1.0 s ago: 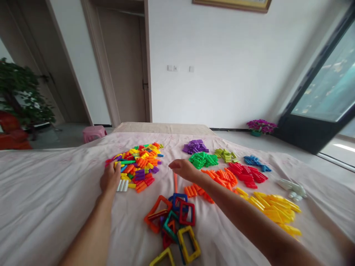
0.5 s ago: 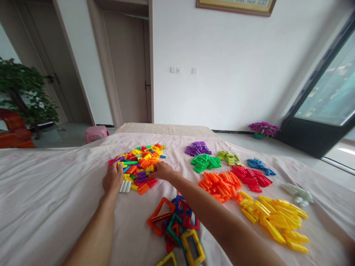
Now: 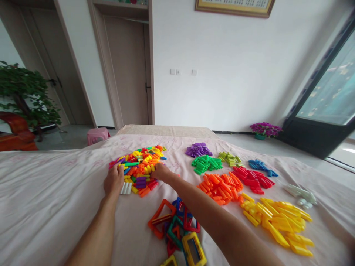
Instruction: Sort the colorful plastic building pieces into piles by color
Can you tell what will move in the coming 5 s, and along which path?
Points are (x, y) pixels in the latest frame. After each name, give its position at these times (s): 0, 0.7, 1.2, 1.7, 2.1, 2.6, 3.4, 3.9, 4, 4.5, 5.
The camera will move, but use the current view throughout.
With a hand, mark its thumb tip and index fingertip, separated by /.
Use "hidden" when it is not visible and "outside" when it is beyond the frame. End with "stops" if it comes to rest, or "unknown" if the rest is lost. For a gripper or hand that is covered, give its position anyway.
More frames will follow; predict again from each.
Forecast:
purple three-tube block: (141, 183) (141, 183) (141, 183) (141, 183) (141, 183) (141, 183) (141, 183) (141, 183) (141, 183) (141, 183) (141, 201)
small purple block: hidden hidden (143, 172) (151, 168) (153, 168) (163, 161) (197, 146) hidden hidden hidden hidden
left hand: (121, 165)/(120, 163) (147, 173)/(147, 171) (144, 165)/(144, 164) (141, 161)/(140, 159) (112, 161)/(114, 158) (115, 167)/(115, 164) (115, 167)/(114, 166) unknown
right hand: (150, 178)/(153, 175) (148, 180)/(145, 176) (150, 175)/(147, 169) (149, 172)/(147, 168) (153, 170)/(149, 170) (164, 165)/(165, 162) (196, 145)/(196, 148) (187, 153)/(185, 150) (176, 162)/(174, 159) (165, 167)/(165, 165) (141, 197)/(143, 193)

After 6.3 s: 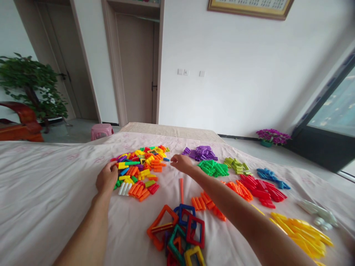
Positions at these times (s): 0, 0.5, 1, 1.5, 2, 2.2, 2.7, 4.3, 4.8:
orange tube block: (157, 167) (172, 171) (203, 187) hidden hidden hidden hidden hidden hidden
bunch of colorful square frames: (179, 233) (179, 233) (179, 233) (174, 250) (149, 249) (128, 254) (111, 240) (114, 227) (114, 227)
long thin orange stick: (181, 191) (181, 191) (181, 191) (181, 191) (181, 191) (181, 191) (182, 186) (152, 231) (152, 231)
red tube block: (154, 189) (154, 189) (154, 189) (154, 189) (154, 189) (154, 189) (154, 189) (231, 173) (258, 179)
left hand: (115, 165)/(116, 162) (116, 166)/(116, 163) (112, 164)/(107, 161) outside/(189, 233) outside/(159, 258) outside/(135, 263) outside unknown
right hand: (172, 164)/(172, 161) (171, 172)/(173, 171) (204, 185)/(201, 184) (186, 215)/(183, 216) (160, 222)/(155, 222) (145, 226)/(139, 227) (175, 209)/(174, 199) (233, 180)/(223, 167) (259, 184)/(254, 172)

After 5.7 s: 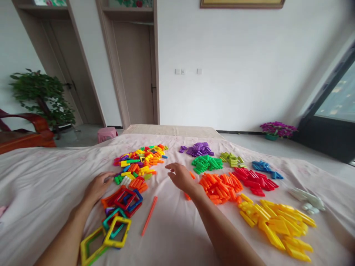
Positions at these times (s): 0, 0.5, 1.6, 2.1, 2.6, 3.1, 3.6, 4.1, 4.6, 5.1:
orange tube block: (153, 163) (154, 163) (181, 162) hidden hidden hidden hidden hidden hidden hidden
small orange block: hidden hidden (160, 162) (160, 162) (160, 162) (157, 164) (160, 162) (181, 168) hidden hidden
right hand: (171, 173)/(166, 167) (157, 170)/(156, 168) (184, 162)/(181, 158) unknown

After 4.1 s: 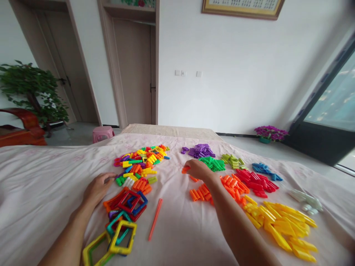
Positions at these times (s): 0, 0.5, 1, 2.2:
orange tube block: hidden hidden (151, 159) (223, 175)
right hand: (188, 171)/(186, 170) (159, 170)/(151, 162) (154, 168)/(151, 162) (223, 171)/(221, 176)

